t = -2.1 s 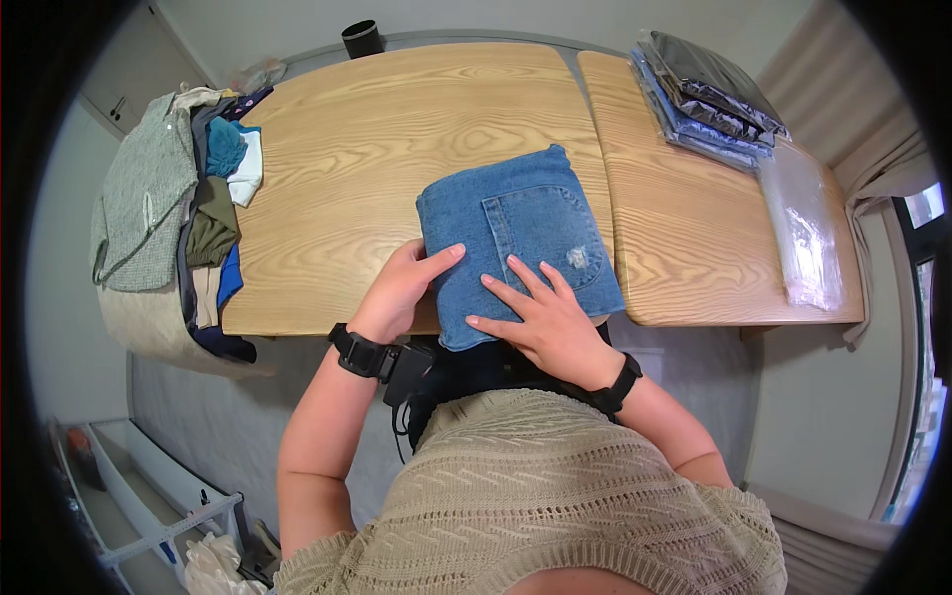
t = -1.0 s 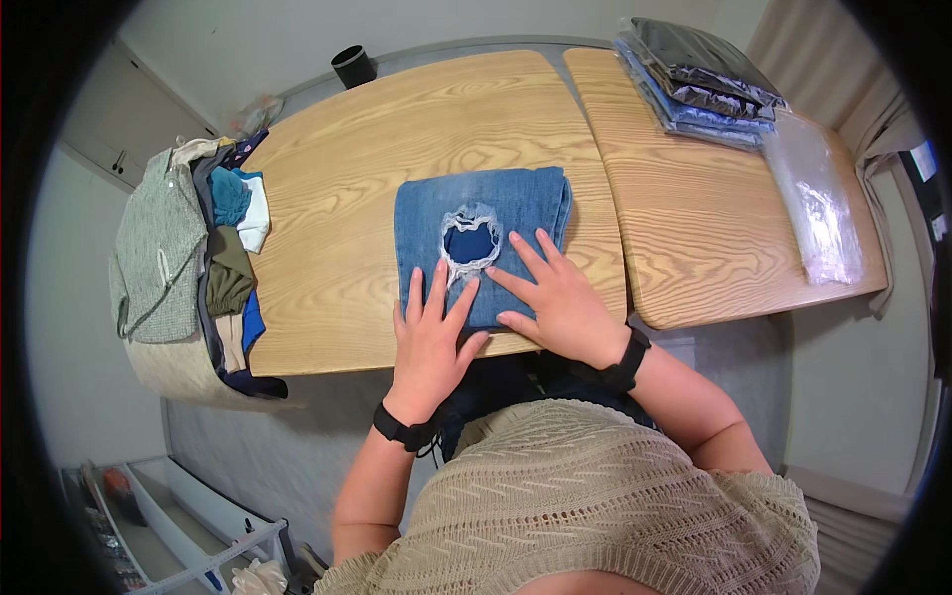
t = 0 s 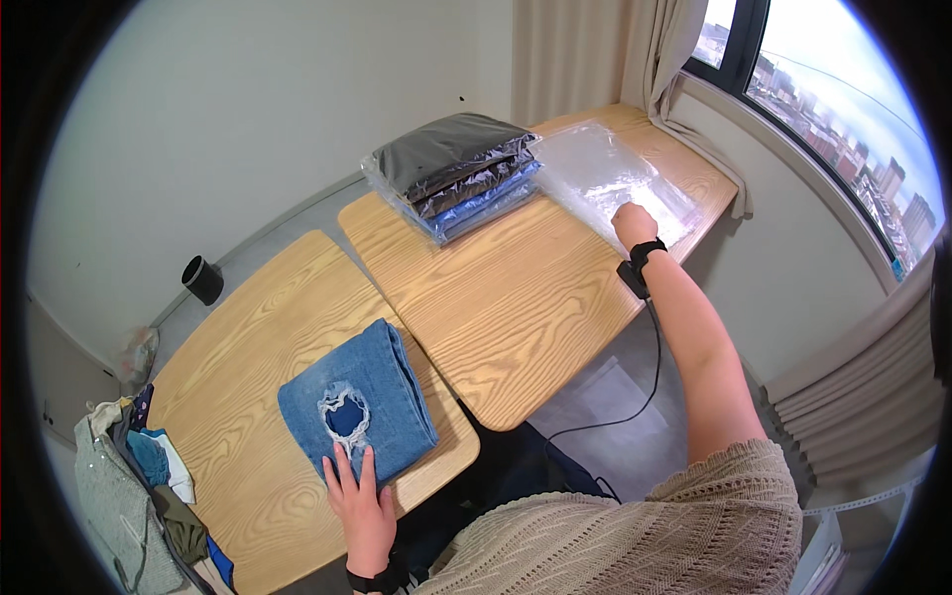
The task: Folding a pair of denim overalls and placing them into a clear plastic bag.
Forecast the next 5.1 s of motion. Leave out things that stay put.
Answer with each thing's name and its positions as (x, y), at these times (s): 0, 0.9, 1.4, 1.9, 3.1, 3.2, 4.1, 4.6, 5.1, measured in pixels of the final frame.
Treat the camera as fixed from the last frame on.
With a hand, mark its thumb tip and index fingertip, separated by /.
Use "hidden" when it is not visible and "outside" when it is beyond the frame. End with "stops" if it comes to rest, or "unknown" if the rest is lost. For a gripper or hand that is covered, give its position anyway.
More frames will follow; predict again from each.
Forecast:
folded blue denim overalls: (359, 406) (359, 406) (359, 406) (373, 405) (521, 314) (520, 315) (470, 410) (445, 439) (413, 403)
clear plastic bag: (613, 184) (433, 289) (335, 428) (325, 490) (340, 438) (339, 439) (305, 433) (301, 426) (287, 439)
left hand: (381, 496)/(367, 455) (384, 497)/(355, 460) (303, 529)/(281, 501) (268, 559)/(245, 540) (290, 489)/(253, 468) (300, 494)/(264, 470) (352, 502)/(326, 459) (345, 501)/(314, 458) (343, 510)/(314, 461)
right hand: (610, 221)/(618, 219) (369, 389)/(373, 389) (358, 573)/(365, 563) (399, 365)/(406, 368) (555, 313)/(545, 305) (556, 313)/(546, 305) (524, 401)/(497, 396) (467, 419)/(447, 420) (439, 392)/(422, 393)

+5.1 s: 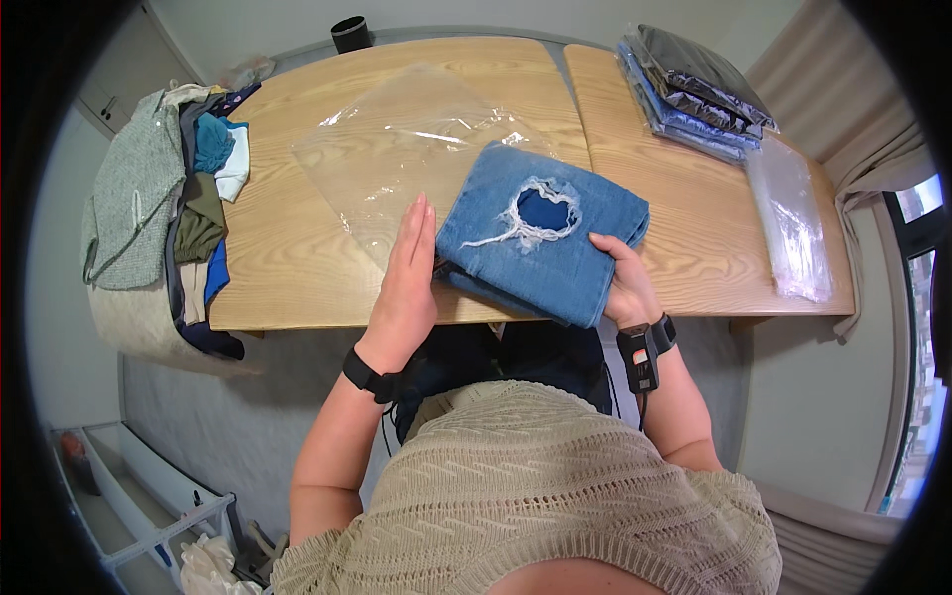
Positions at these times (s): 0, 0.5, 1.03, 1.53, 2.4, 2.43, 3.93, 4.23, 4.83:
folded blue denim overalls: (541, 232) (515, 230) (474, 208) (412, 166) (388, 141) (388, 140) (385, 152) (393, 170) (390, 173)
clear plastic bag: (419, 173) (424, 179) (412, 171) (387, 158) (387, 181) (387, 182) (410, 214) (416, 233) (400, 222)
left hand: (414, 278)/(437, 209) (442, 295)/(464, 252) (542, 312)/(513, 266) (492, 300)/(468, 252) (479, 357)/(458, 312) (479, 357)/(457, 312) (307, 260)/(308, 278) (301, 287)/(302, 285) (336, 312)/(348, 277)
right hand: (593, 237)/(570, 227) (559, 242)/(541, 226) (518, 226)/(494, 214) (443, 181)/(427, 176) (411, 159)/(398, 158) (410, 159)/(396, 158) (495, 172)/(505, 185) (526, 203)/(521, 176) (510, 242)/(474, 204)

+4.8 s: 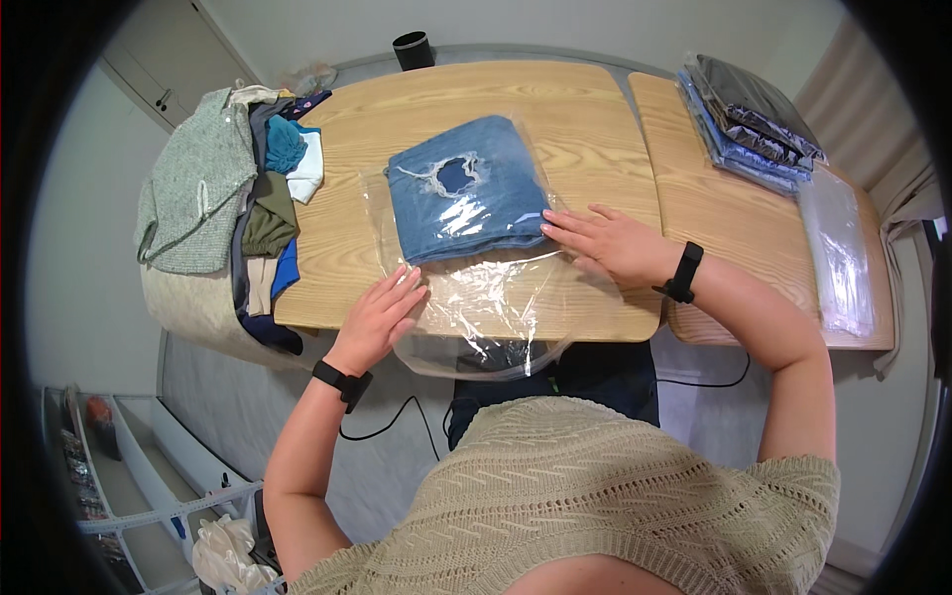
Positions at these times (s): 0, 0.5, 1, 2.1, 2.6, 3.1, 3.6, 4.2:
folded blue denim overalls: (467, 190) (478, 222) (509, 181) (509, 181) (509, 181) (507, 177) (506, 178) (530, 221)
clear plastic bag: (476, 238) (475, 234) (516, 202) (541, 237) (535, 238) (532, 225) (519, 230) (529, 237)
left hand: (406, 318)/(421, 286) (385, 317)/(409, 313) (445, 293)/(472, 267) (524, 339)/(529, 323) (515, 320)/(516, 317) (538, 337)/(532, 336) (382, 198)/(397, 211) (402, 202)/(407, 211)
right hand: (580, 265)/(547, 226) (604, 268)/(576, 265) (658, 210)/(647, 185) (572, 339)/(557, 336) (583, 336)/(565, 335) (533, 195)/(525, 203) (529, 202)/(521, 205) (581, 236)/(579, 230)

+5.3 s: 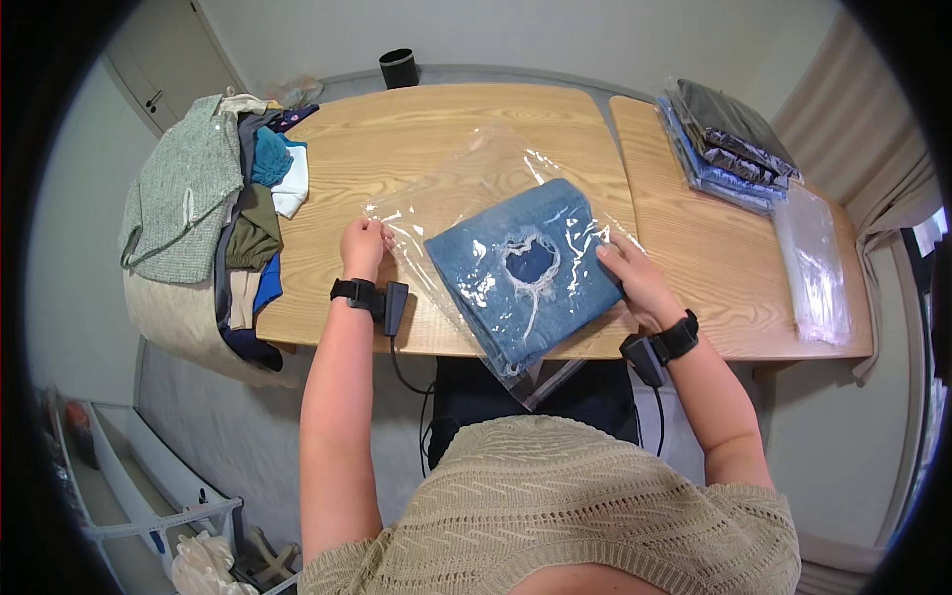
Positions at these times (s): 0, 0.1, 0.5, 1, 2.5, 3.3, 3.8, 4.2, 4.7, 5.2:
folded blue denim overalls: (527, 272) (520, 272) (531, 265) (488, 226) (471, 198) (488, 218) (485, 232) (485, 232) (488, 271) (488, 274)
clear plastic bag: (509, 259) (503, 262) (517, 255) (501, 240) (504, 263) (503, 279) (504, 290) (503, 291) (495, 276) (491, 277)
left hand: (377, 218)/(383, 225) (376, 220)/(378, 226) (563, 402)/(571, 377) (554, 382)/(574, 354) (418, 257)/(416, 281) (392, 294)/(391, 310) (397, 352)/(436, 319) (408, 353)/(429, 329) (378, 322)/(401, 345) (383, 309)/(398, 334)
right hand: (595, 258)/(591, 236) (605, 270)/(614, 247) (603, 300)/(586, 308) (548, 234)/(539, 242) (570, 169)/(581, 208) (596, 250)/(606, 266) (615, 315)/(569, 288) (612, 319)/(577, 302) (617, 294)/(600, 313) (607, 281)/(595, 303)

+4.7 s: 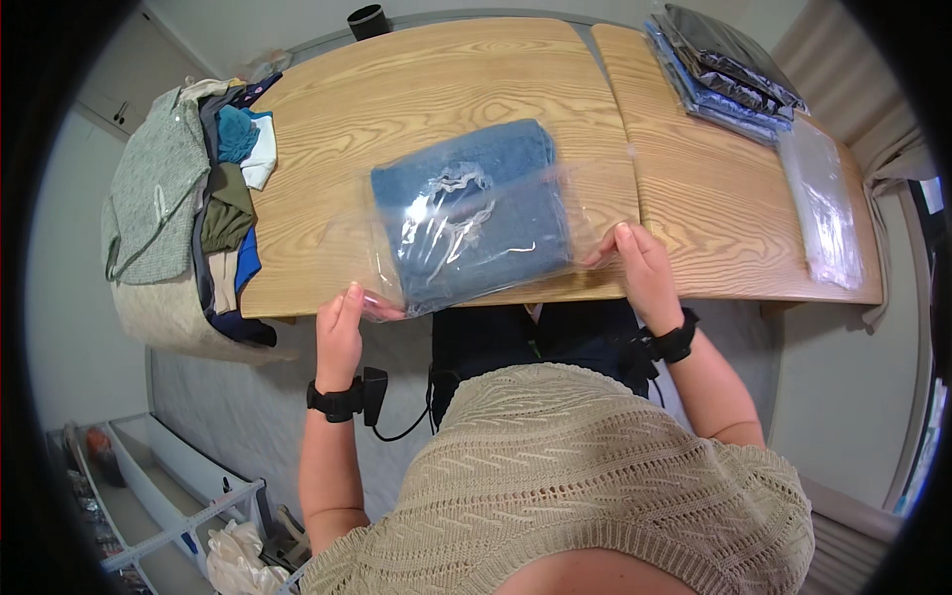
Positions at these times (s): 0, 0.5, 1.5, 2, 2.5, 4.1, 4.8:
folded blue denim overalls: (470, 216) (472, 219) (471, 203) (470, 206) (467, 214) (468, 220) (428, 137)
clear plastic bag: (476, 220) (473, 222) (475, 207) (479, 207) (471, 216) (471, 221) (431, 139)
left hand: (356, 285)/(385, 306) (363, 270)/(382, 294) (431, 267)/(424, 230) (462, 275)/(464, 215) (462, 276)/(462, 219) (409, 328)/(414, 283) (316, 145)/(312, 117)
right hand: (615, 230)/(598, 253) (603, 217)/(592, 241) (480, 261)/(479, 207) (484, 268)/(480, 212) (482, 271)/(476, 213) (557, 300)/(545, 257) (542, 184)/(532, 99)

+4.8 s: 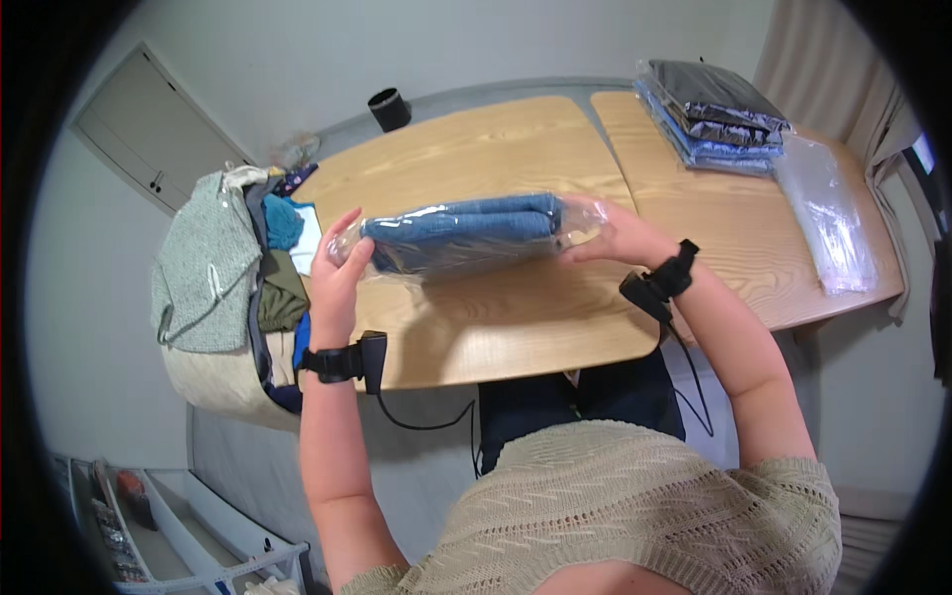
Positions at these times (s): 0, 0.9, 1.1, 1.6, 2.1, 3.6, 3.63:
folded blue denim overalls: (463, 234) (529, 283) (539, 303) (533, 304) (533, 304) (537, 280) (536, 280)
clear plastic bag: (466, 235) (527, 283) (538, 303) (536, 304) (536, 304) (537, 279) (536, 279)
left hand: (368, 243)/(360, 216) (451, 311)/(444, 316) (461, 332)/(448, 336) (537, 344)/(525, 277) (539, 352)/(526, 286) (478, 312)/(478, 311) (475, 311)/(476, 309)
right hand: (562, 266)/(546, 189) (597, 283)/(589, 273) (614, 288)/(626, 260) (542, 333)/(539, 285) (544, 338)/(537, 293) (612, 316)/(635, 282) (609, 323)/(629, 294)

